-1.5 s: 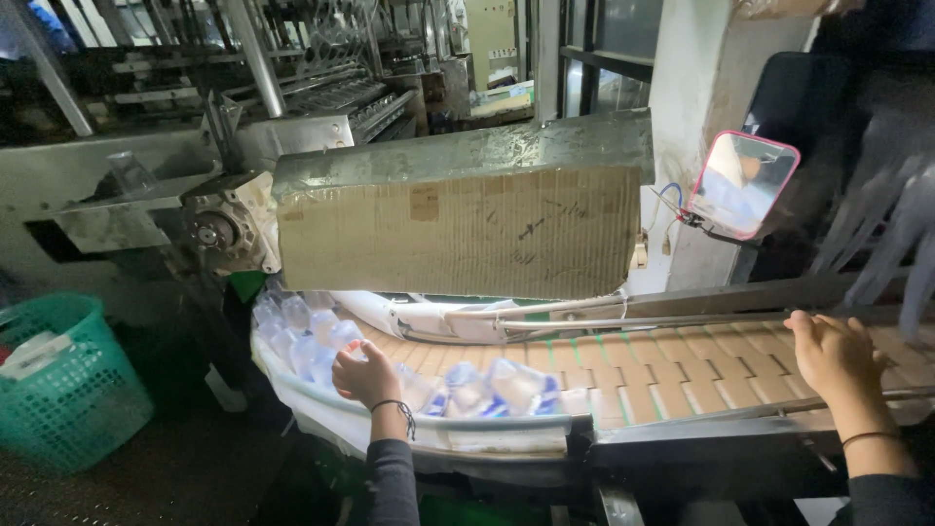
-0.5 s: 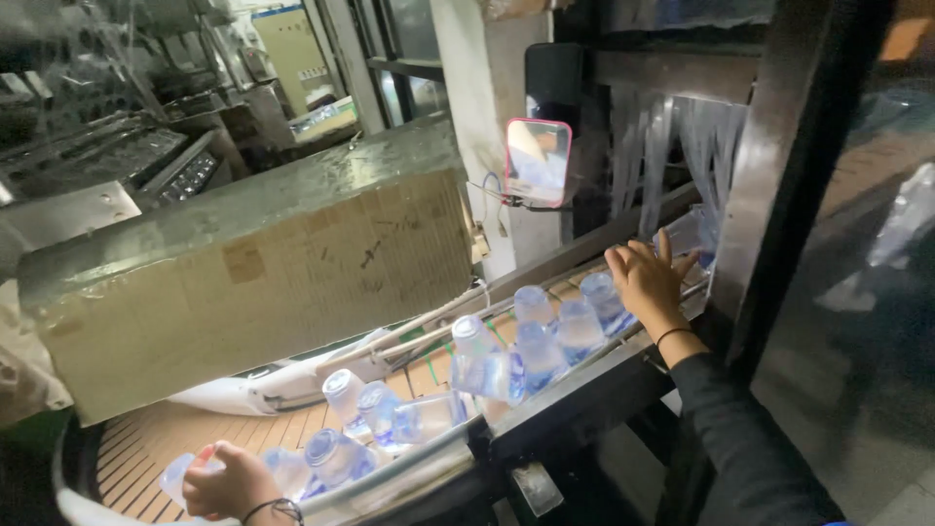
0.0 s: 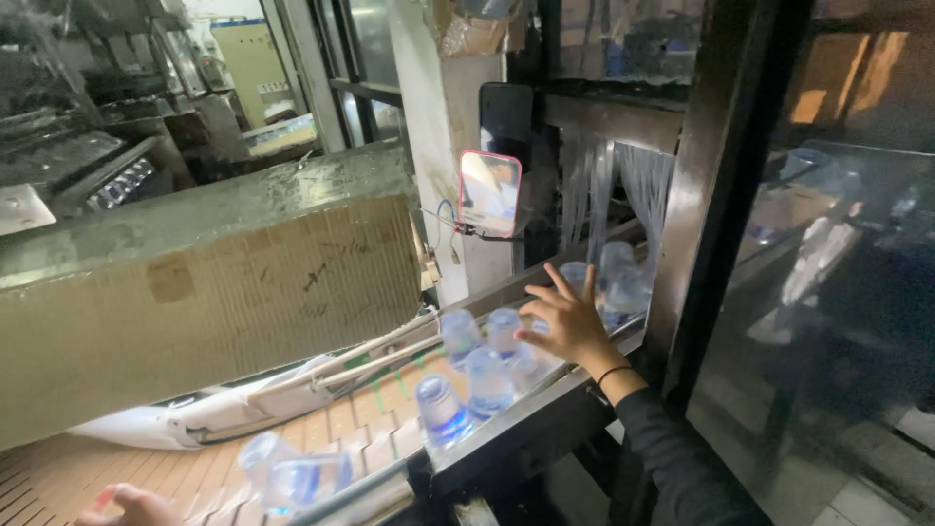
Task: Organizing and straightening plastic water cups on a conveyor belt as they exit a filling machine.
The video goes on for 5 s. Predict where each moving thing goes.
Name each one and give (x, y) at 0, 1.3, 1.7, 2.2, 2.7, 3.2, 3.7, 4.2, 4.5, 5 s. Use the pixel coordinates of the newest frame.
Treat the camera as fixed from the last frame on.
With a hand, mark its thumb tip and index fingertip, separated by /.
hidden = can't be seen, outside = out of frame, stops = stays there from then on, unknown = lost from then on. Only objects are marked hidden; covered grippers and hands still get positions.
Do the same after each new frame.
clear plastic water cup: hidden outside (359, 453) (359, 453) hidden hidden hidden hidden hidden hidden
right hand: (517, 332)/(525, 312) (538, 303)/(545, 314) (538, 299)/(546, 310) (553, 284)/(541, 297) (571, 281)/(556, 296) (559, 286)/(549, 301) (565, 284)/(556, 300) (566, 282)/(555, 302) (562, 282)/(552, 301) (556, 285)/(549, 305)

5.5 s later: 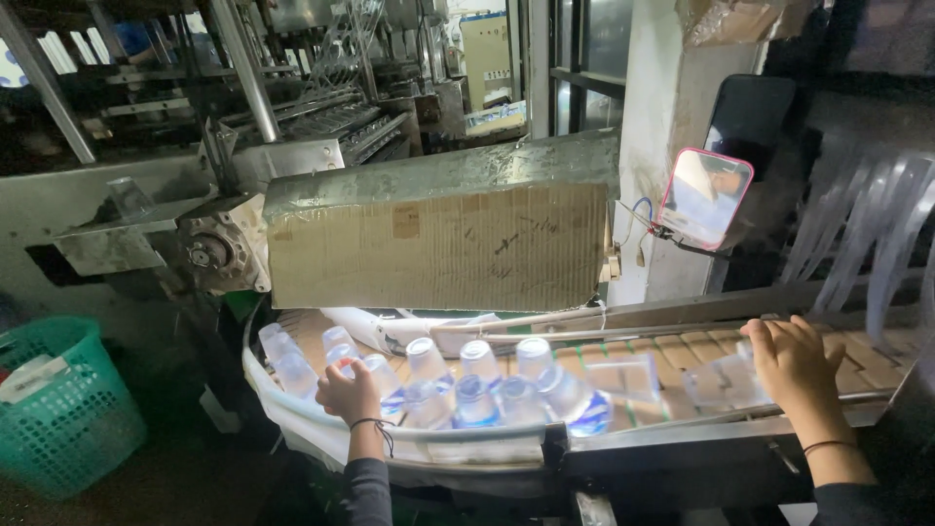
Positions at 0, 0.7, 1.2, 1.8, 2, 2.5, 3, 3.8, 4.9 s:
left hand: (353, 364)/(350, 364) (351, 360)/(351, 363) (351, 361)/(345, 366) (352, 362)/(346, 365) (352, 362)/(345, 366) (351, 363)/(346, 366) (349, 363)/(345, 363) (350, 362)/(346, 366) (426, 440)/(420, 431)
right hand: (761, 321)/(742, 336) (840, 318)/(833, 329) (808, 321)/(790, 325) (811, 322)/(796, 327) (806, 323)/(790, 328) (803, 323)/(780, 329) (713, 324)/(701, 333) (575, 408)/(565, 373) (707, 352)/(717, 347)

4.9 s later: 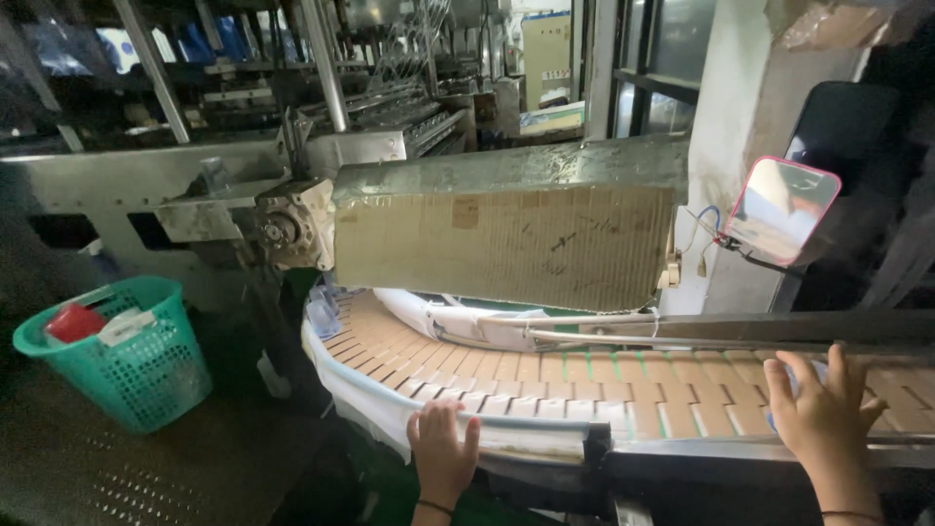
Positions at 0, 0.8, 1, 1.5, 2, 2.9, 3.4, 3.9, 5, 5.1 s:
right hand: (767, 365)/(779, 361) (747, 382)/(761, 404) (749, 384)/(763, 407) (766, 391)/(781, 432) (770, 392)/(783, 431) (674, 380)/(676, 351) (769, 354)/(771, 358) (754, 373)/(758, 380) (816, 343)/(803, 351) (859, 335)/(826, 354)

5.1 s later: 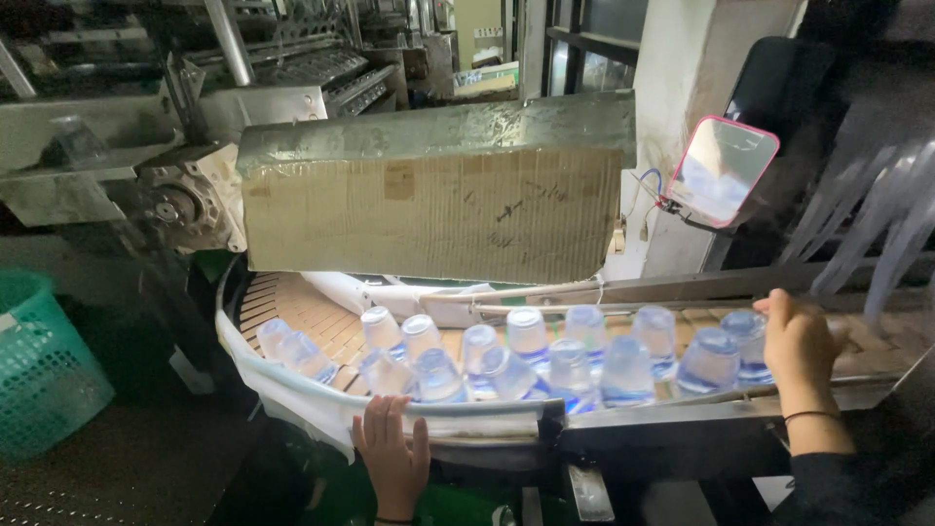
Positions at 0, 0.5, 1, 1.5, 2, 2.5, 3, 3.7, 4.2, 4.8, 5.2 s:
clear plastic water cup: hidden hidden hidden hidden (360, 380) (585, 385) (585, 385) hidden hidden hidden hidden
left hand: (418, 419)/(409, 403) (419, 420)/(408, 405) (415, 421)/(409, 405) (292, 375)/(283, 379) (360, 341)/(326, 333) (447, 322)/(442, 308) (400, 317)/(401, 317) (348, 335)/(339, 342) (371, 335)/(370, 341) (365, 333)/(361, 341) (362, 333)/(352, 337)
right hand: (781, 294)/(751, 313) (797, 294)/(763, 299) (783, 289)/(753, 305) (783, 298)/(749, 312) (761, 297)/(731, 324) (761, 296)/(733, 316) (779, 297)/(741, 317) (816, 298)/(772, 314) (767, 308)/(744, 318) (733, 308)/(718, 328) (693, 351)/(703, 368)

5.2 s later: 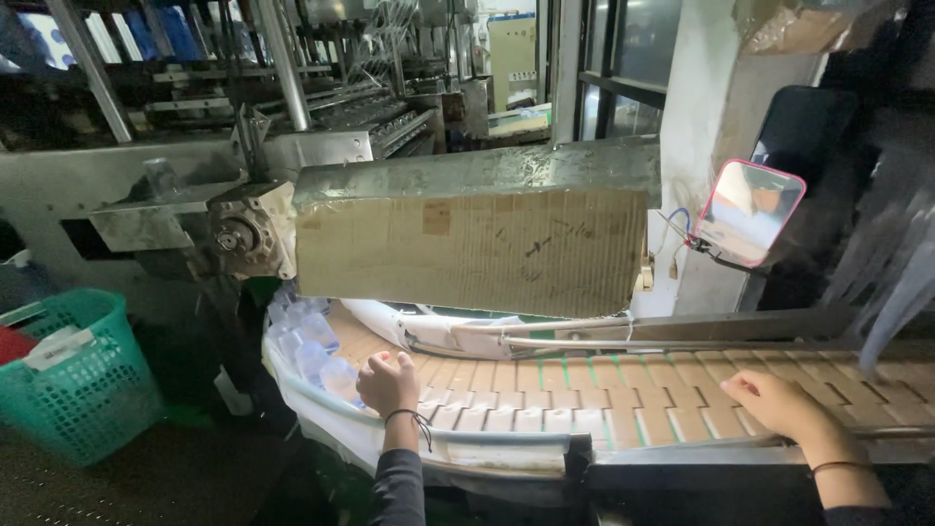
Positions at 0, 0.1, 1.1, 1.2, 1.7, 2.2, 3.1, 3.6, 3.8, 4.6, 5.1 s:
right hand: (723, 385)/(734, 403) (727, 386)/(730, 401) (794, 336)/(772, 351) (821, 339)/(789, 355) (835, 338)/(808, 345) (801, 341)/(775, 355) (803, 340)/(777, 356) (793, 338)/(769, 356) (792, 339)/(769, 357) (840, 344)/(804, 350) (823, 339)/(789, 352)

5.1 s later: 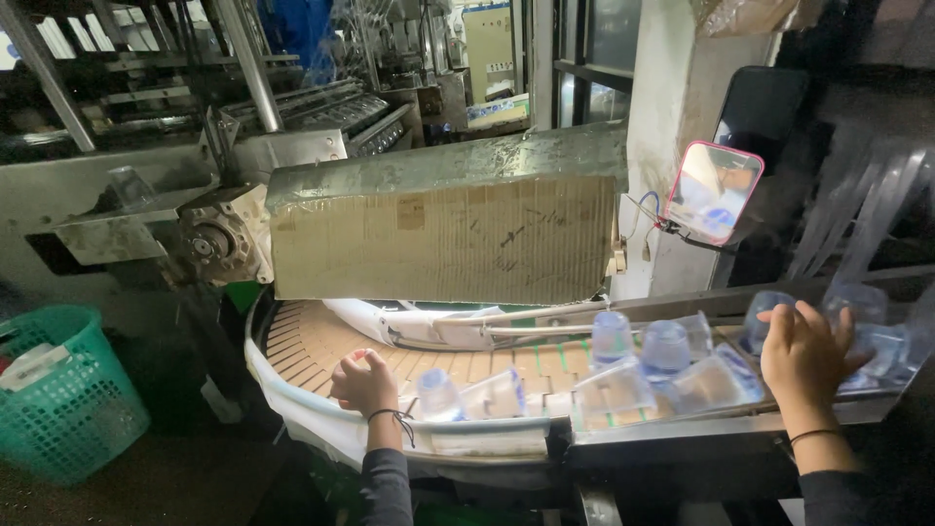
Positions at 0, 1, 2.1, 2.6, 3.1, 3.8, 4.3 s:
right hand: (787, 310)/(758, 324) (766, 312)/(768, 323) outside outside outside (728, 337)/(728, 326) (747, 352)/(746, 353)

